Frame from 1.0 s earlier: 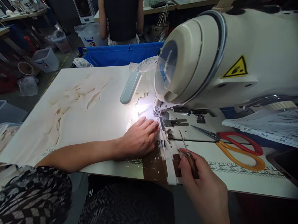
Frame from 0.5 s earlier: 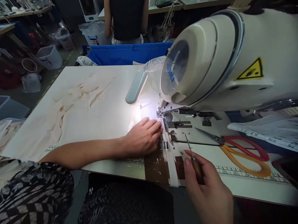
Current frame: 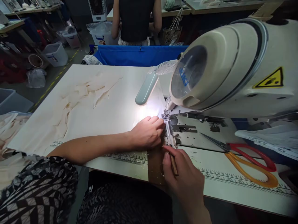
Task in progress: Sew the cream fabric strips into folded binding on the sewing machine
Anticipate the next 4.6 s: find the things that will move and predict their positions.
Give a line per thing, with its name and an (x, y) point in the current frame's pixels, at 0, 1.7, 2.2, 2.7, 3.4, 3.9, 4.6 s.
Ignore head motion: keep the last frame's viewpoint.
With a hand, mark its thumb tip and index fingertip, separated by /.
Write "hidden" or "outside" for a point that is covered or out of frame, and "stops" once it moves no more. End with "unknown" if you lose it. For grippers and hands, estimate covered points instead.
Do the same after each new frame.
wooden-handled awl: (173, 162) hidden hidden (149, 160) (136, 140) (124, 126) (160, 162)
sheer cream fabric piece: hidden hidden (87, 95) (84, 114) (89, 120) (88, 126) (111, 137)
left hand: (161, 135)/(157, 133) (141, 114)/(145, 108) (80, 102)/(80, 104) (91, 112)/(104, 106) (102, 141)/(109, 141) (100, 148)/(104, 147) (95, 113)/(99, 112)

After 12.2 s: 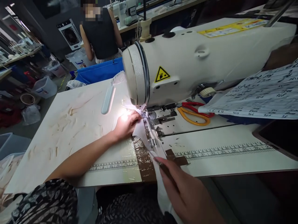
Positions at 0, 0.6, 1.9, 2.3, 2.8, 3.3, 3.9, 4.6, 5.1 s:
wooden-handled awl: (164, 168) (156, 134) hidden hidden hidden (178, 175) (170, 160) (169, 157) (164, 147)
sheer cream fabric piece: (151, 148) (148, 132) (158, 149) (159, 155) (159, 152) (158, 157) (155, 156) (154, 155) (151, 149)
left hand: (140, 119)/(141, 122) (144, 121)/(142, 121) (142, 126)/(144, 126) (143, 134)/(145, 131) (139, 130)/(146, 124) (141, 131)/(146, 127) (140, 127)/(145, 129) (141, 128)/(146, 129) (139, 128)/(146, 126)
right hand: (162, 175)/(149, 163) (159, 136)/(154, 130) unknown

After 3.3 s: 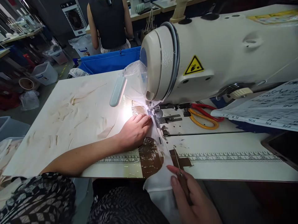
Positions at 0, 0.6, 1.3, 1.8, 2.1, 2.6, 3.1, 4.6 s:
wooden-handled awl: (182, 176) (175, 160) (174, 157) (169, 147) (167, 144) (166, 147) (157, 153) (159, 131)
sheer cream fabric piece: (162, 156) (159, 154) (158, 154) (155, 147) (153, 146) (149, 145) (146, 141) (146, 134)
left hand: (146, 128)/(151, 125) (145, 124)/(150, 126) (147, 125)/(151, 126) (144, 125)/(151, 124) (145, 124)/(149, 123) (145, 125)/(146, 123) (145, 118)/(146, 120) (147, 117)/(147, 117)
right hand: (172, 178)/(167, 168) (169, 159)/(163, 156) (167, 157)/(163, 153) (164, 147)/(160, 142) (163, 143)/(160, 140) (160, 145)/(156, 140) (155, 155)/(151, 145) (163, 135)/(158, 128)

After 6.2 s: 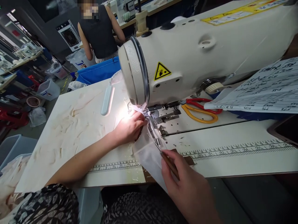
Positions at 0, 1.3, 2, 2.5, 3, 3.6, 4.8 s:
wooden-handled awl: (166, 159) (166, 159) (161, 153) (157, 145) (164, 150) (180, 152) (152, 147)
sheer cream fabric piece: (149, 152) (153, 150) (150, 138) (146, 137) (142, 123) (135, 116) (133, 108)
left hand: (142, 124)/(147, 124) (147, 138)/(149, 125) (147, 141)/(149, 128) (142, 130)/(146, 123) (146, 137)/(149, 128) (147, 137)/(148, 129) (144, 130)/(143, 132)
right hand: (166, 159)/(161, 153) (167, 164)/(162, 154) (163, 156)/(157, 148) (157, 148)/(153, 142) (163, 152)/(159, 146) (172, 152)/(171, 145) (147, 141)/(145, 136)

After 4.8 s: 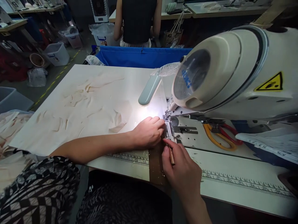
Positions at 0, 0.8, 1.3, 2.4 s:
wooden-handled awl: (170, 153) (164, 145) (160, 149) (149, 169)
left hand: (163, 133)/(157, 134) (158, 125)/(160, 123) (123, 106)/(130, 109) (61, 87)/(54, 93)
right hand: (167, 146)/(164, 140) (163, 147)/(163, 139) (159, 152)/(158, 139) (137, 167)/(132, 158)

